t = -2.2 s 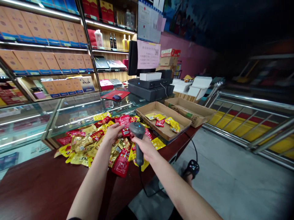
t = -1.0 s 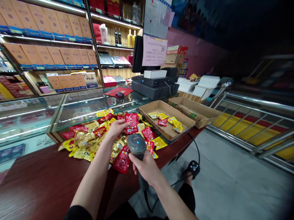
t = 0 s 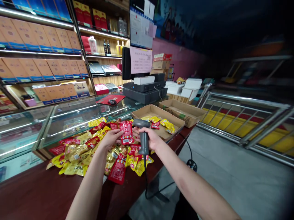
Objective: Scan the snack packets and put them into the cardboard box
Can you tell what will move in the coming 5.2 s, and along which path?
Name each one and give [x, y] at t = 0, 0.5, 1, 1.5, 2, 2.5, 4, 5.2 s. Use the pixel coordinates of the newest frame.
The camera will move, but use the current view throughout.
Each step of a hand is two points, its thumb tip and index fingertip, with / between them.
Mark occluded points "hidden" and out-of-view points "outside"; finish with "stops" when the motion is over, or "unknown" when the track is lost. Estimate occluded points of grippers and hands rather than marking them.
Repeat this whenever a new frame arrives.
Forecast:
gray handheld barcode scanner: [143, 134] [158, 122] [176, 112] [152, 123] [133, 151] hidden [130, 163] [130, 164]
red snack packet: [126, 132] [138, 123] [158, 121] stops
red snack packet: [118, 169] [118, 169] [118, 169] [118, 169] [118, 169] [113, 160] [120, 133] [118, 128]
left hand: [125, 132]/[125, 132] [139, 120]/[139, 120] [153, 111]/[151, 111] [129, 122]/[128, 122] [122, 158]/[121, 150] [117, 157]/[121, 145] [119, 132]/[121, 134] [117, 129]/[118, 128]
right hand: [139, 132]/[136, 129] [155, 119]/[153, 117] [173, 109]/[172, 109] [149, 120]/[147, 119] [128, 148]/[127, 146] unknown

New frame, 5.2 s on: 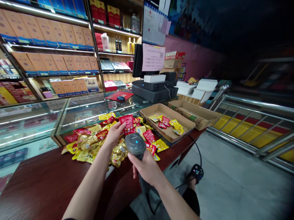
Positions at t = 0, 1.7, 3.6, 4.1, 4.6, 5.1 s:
gray handheld barcode scanner: [139, 158] [179, 108] [138, 128] [142, 125] [136, 133] [136, 136]
red snack packet: [127, 123] [166, 122] stops
pale gold snack packet: hidden hidden [126, 123] [129, 122] [126, 113] [124, 114]
left hand: [127, 124]/[127, 123] [161, 105]/[156, 105] [132, 116]/[134, 117] [132, 121]/[131, 118] [125, 113]/[123, 111] [124, 112]/[121, 110]
right hand: [128, 154]/[132, 160] [176, 105]/[175, 104] [130, 125]/[131, 123] [135, 122]/[137, 121] [128, 130]/[130, 131] [129, 134]/[129, 137]

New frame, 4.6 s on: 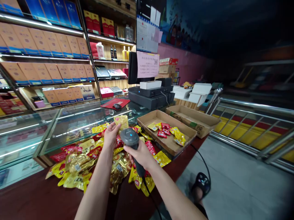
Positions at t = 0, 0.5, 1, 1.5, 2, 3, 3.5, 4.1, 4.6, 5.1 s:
gray handheld barcode scanner: [134, 149] [133, 154] [137, 156] [138, 156] [139, 157] [174, 125] [192, 126] [136, 144] [123, 146] [138, 143]
pale gold snack packet: [122, 123] [120, 125] [124, 127] [126, 128] [124, 128] [152, 124] [173, 139] stops
left hand: [120, 125]/[118, 121] [119, 124]/[116, 121] [123, 126]/[121, 124] [125, 126]/[122, 125] [123, 126]/[120, 124] [156, 120]/[156, 118] [166, 123]/[163, 122] [112, 134]/[112, 131] [108, 144]/[110, 144] [122, 136]/[119, 131]
right hand: [124, 147]/[126, 147] [125, 152]/[126, 154] [129, 153]/[131, 157] [131, 154]/[134, 157] [132, 154]/[134, 159] [169, 120]/[164, 118] [189, 122]/[184, 120] [132, 137]/[130, 136] [119, 142]/[117, 141] [135, 139]/[132, 136]

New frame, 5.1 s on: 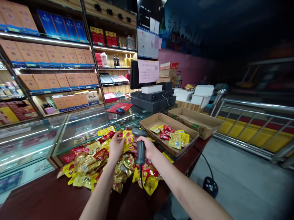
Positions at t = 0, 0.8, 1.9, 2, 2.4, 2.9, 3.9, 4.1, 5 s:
gray handheld barcode scanner: [140, 144] [148, 157] [141, 165] [141, 163] [132, 155] [132, 156] [158, 129] [160, 126] [134, 151]
yellow snack packet: [128, 139] [131, 136] [130, 132] [128, 130] [122, 129] [122, 130] [135, 130] [145, 125] [163, 134]
left hand: [125, 138]/[123, 133] [133, 137]/[132, 140] [130, 133]/[129, 135] [127, 132]/[127, 132] [121, 131]/[121, 132] [120, 131]/[121, 131] [136, 130]/[135, 129] [146, 124]/[145, 122] [101, 153]/[104, 149]
right hand: [137, 140]/[134, 137] [139, 154]/[139, 151] [133, 165]/[135, 167] [133, 164]/[134, 164] [125, 158]/[127, 158] [126, 158]/[127, 159] unknown

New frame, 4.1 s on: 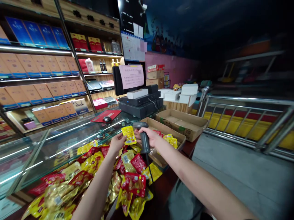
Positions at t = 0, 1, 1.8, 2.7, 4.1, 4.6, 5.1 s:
gray handheld barcode scanner: [143, 136] [112, 172] [100, 184] [109, 174] [97, 178] [101, 165] [119, 139]
yellow snack packet: [129, 135] [149, 142] [149, 142] [149, 142] [149, 142] [149, 142] hidden
shiny gold snack packet: hidden hidden [90, 172] [93, 157] [89, 146] [89, 148] [105, 141]
left hand: [129, 135]/[129, 133] [75, 179]/[80, 174] [84, 188]/[87, 181] [90, 164]/[88, 169] [84, 151]/[83, 153] [85, 153]/[84, 156] [105, 144]/[101, 146]
right hand: [140, 133]/[137, 131] [102, 166]/[102, 168] [89, 187]/[94, 181] [99, 177]/[100, 168] [86, 182]/[93, 176] [92, 163]/[96, 157] [110, 136]/[113, 138]

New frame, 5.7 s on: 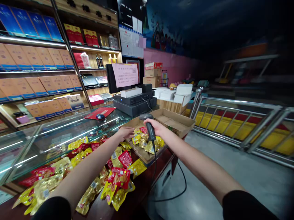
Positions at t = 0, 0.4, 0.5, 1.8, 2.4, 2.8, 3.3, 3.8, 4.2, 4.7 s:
gray handheld barcode scanner: [149, 126] [129, 136] [115, 144] [92, 160] [95, 163] [89, 173] [85, 172] [81, 169] stops
small red snack packet: hidden hidden hidden [80, 163] [83, 160] [76, 150] [77, 144] [76, 143] stops
left hand: [137, 129]/[134, 129] [109, 136]/[108, 135] [96, 142]/[95, 141] [75, 161]/[73, 162] [84, 158]/[86, 156] [78, 148]/[77, 150] [78, 142]/[77, 144] [77, 140]/[77, 142] stops
right hand: [144, 122]/[145, 124] [124, 133]/[124, 134] [110, 140]/[109, 141] [87, 156]/[88, 157] [89, 159]/[88, 157] [81, 174]/[83, 175] [76, 177]/[82, 169] [73, 174]/[77, 167] stops

